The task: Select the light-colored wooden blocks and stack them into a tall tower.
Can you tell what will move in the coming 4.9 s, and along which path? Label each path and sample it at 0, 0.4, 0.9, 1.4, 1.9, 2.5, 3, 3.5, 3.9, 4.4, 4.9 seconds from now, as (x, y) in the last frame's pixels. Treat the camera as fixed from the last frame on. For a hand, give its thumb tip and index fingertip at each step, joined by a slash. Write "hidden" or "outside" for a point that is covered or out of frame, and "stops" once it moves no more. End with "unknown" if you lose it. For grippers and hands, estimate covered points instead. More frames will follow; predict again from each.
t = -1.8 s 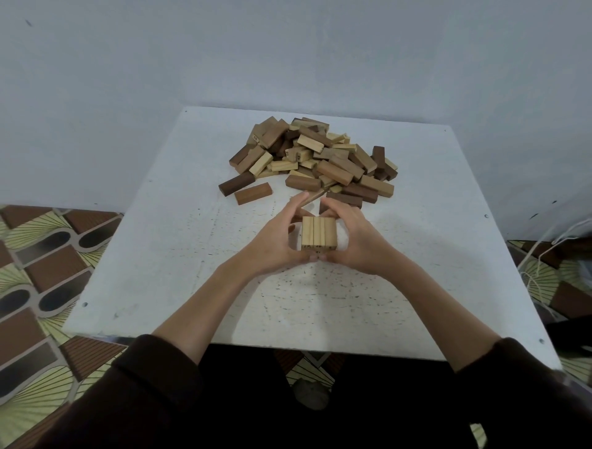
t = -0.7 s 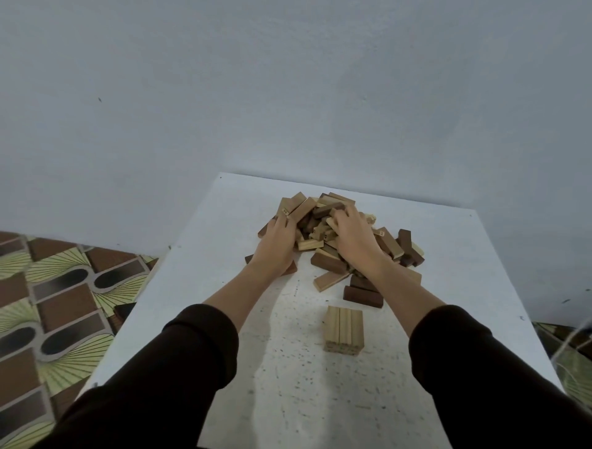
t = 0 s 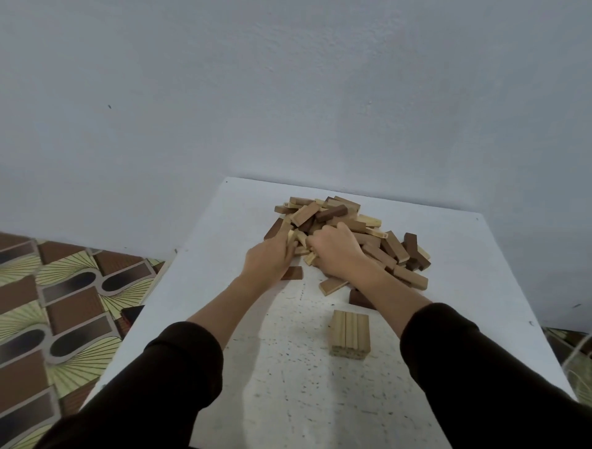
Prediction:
light wooden block: (286, 229) (285, 231) (256, 306) (252, 308) (255, 311) (260, 317) (258, 316) (260, 315) (261, 316) (260, 314) (291, 297)
light wooden block: (302, 249) (294, 252) (260, 287) (265, 301) (268, 304) (266, 305) (260, 304) (261, 304) (261, 304) (258, 304) (289, 284)
light wooden block: hidden hidden (274, 282) (284, 284) (275, 292) (267, 298) (259, 296) (260, 296) (260, 296) (256, 296) (286, 275)
left hand: (293, 239)/(287, 227) (279, 232)/(277, 255) (252, 290)/(253, 287) (256, 293)/(249, 291) (243, 306)/(262, 296) (256, 324)/(253, 312) (264, 319)/(258, 284) (267, 318)/(256, 277) (270, 321)/(252, 273) (273, 319)/(251, 269) (298, 302)/(278, 244)
right hand: (317, 249)/(306, 238) (298, 248)/(304, 248) (258, 285)/(270, 290) (278, 284)/(285, 277) (274, 290)/(278, 296) (287, 313)/(268, 279) (292, 308)/(285, 284) (291, 307)/(284, 286) (292, 309)/(284, 285) (282, 309)/(272, 281) (294, 306)/(284, 262)

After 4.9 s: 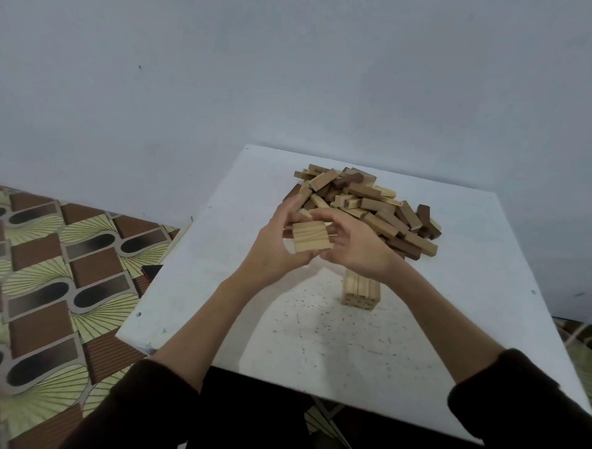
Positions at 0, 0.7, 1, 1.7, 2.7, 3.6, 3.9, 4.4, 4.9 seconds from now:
light wooden block: (313, 245) (363, 282) (362, 284) stops
light wooden block: (311, 235) (367, 272) (365, 274) stops
light wooden block: (309, 226) (370, 264) (367, 266) stops
left hand: (319, 252)/(303, 198) (378, 291)/(376, 234) (375, 293)/(371, 238) (366, 298)/(361, 238) (374, 302)/(356, 239) (362, 308)/(349, 252) (360, 307)/(348, 253) (365, 310)/(351, 248) (368, 303)/(359, 235)
right hand: (315, 254)/(308, 214) (369, 294)/(372, 250) (366, 296)/(371, 253) (368, 297)/(372, 254) (356, 301)/(376, 251) (357, 295)/(382, 258) (358, 298)/(384, 259) (360, 306)/(392, 252) (355, 301)/(373, 243)

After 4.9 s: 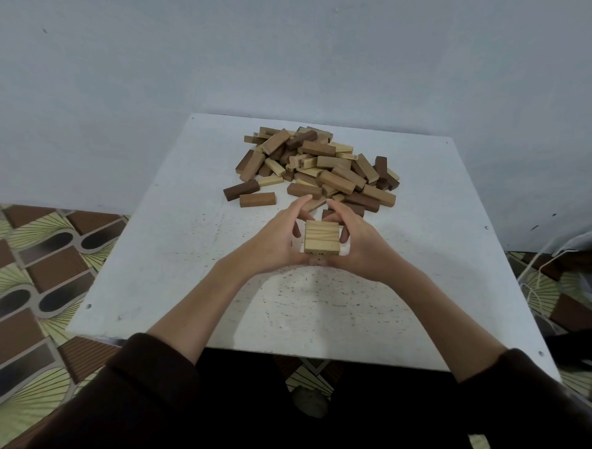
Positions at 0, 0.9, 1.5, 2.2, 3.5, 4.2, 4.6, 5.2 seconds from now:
light wooden block: (269, 181) (269, 181) (269, 181) (269, 181) (274, 179) hidden hidden (246, 199)
light wooden block: (275, 167) (275, 167) (275, 167) (275, 167) (275, 167) (278, 166) (281, 169) (258, 188)
light wooden block: hidden hidden hidden hidden hidden (331, 160) (328, 164) (280, 182)
left hand: (326, 259)/(312, 193) (327, 256)/(317, 190) (327, 257)/(310, 191) (319, 262)/(306, 206) (266, 183)/(270, 180) (266, 161)/(275, 145) (276, 162)/(275, 167) (251, 175)/(271, 187)
right hand: (313, 259)/(326, 199) (315, 254)/(323, 196) (312, 259)/(331, 195) (312, 254)/(339, 212) (344, 196)/(334, 191) (329, 162)/(326, 159) (312, 175)/(314, 168) (256, 191)/(264, 185)

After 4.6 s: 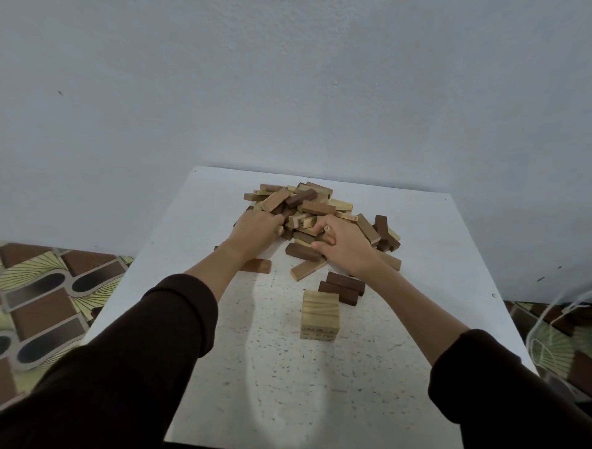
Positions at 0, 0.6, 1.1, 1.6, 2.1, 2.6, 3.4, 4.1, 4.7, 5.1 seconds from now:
light wooden block: hidden (241, 270) (197, 303) (199, 302) (204, 305) (209, 306) (213, 311) (213, 311) (295, 294) (308, 304)
light wooden block: (279, 229) (255, 256) (221, 303) (224, 302) (224, 302) (225, 304) (226, 307) (224, 308) (309, 293) (321, 303)
light wooden block: (327, 229) (277, 251) (254, 267) (234, 282) (236, 297) (234, 298) (234, 307) (234, 307) (320, 294) (332, 305)
left hand: (275, 222)/(274, 226) (248, 243)/(267, 256) (209, 290)/(206, 284) (211, 291)/(199, 287) (198, 286)/(199, 283) (231, 328)/(206, 265) (226, 323)/(210, 268) (227, 324)/(210, 264) (309, 313)/(298, 242) (322, 323)/(316, 256)
right hand: (310, 239)/(312, 232) (252, 260)/(261, 252) (226, 297)/(229, 295) (229, 283)/(232, 279) (236, 282)/(234, 271) (239, 316)/(239, 265) (225, 321)/(228, 272) (217, 325)/(220, 271) (304, 313)/(308, 250) (315, 323)/(322, 260)

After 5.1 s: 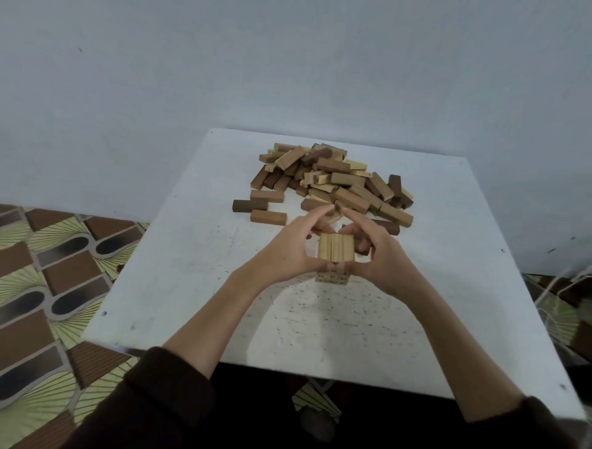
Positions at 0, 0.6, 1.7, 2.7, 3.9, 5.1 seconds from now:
left hand: (338, 264)/(333, 204) (335, 271)/(329, 207) (340, 270)/(331, 204) (339, 282)/(317, 220) (338, 280)/(318, 222) (339, 274)/(320, 210)
right hand: (331, 264)/(339, 206) (340, 270)/(346, 211) (334, 267)/(341, 212) (329, 268)/(357, 229) (322, 273)/(352, 230) (328, 276)/(349, 215)

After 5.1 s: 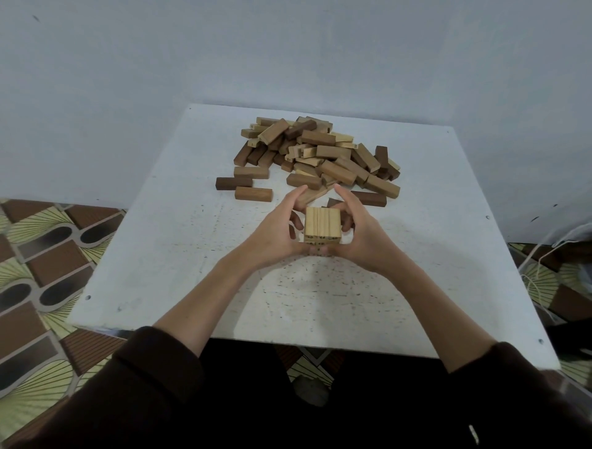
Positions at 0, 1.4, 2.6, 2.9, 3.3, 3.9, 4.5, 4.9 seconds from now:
light wooden block: hidden hidden (306, 168) (306, 168) (308, 167) (300, 168) (293, 172) (234, 201)
light wooden block: hidden hidden hidden hidden hidden (310, 155) (307, 146) (236, 187)
left hand: (326, 246)/(305, 183) (315, 260)/(305, 199) (283, 243)/(280, 186) (282, 174)/(292, 167) (293, 170)/(305, 167) (292, 177)/(301, 173) (286, 178)/(290, 175) (240, 211)/(244, 192)
right hand: (315, 250)/(335, 187) (308, 254)/(335, 204) (355, 195)/(353, 181) (358, 150)/(353, 137) (361, 140)/(348, 136) (312, 161)/(317, 158) (315, 151)/(316, 153) (247, 197)/(246, 202)

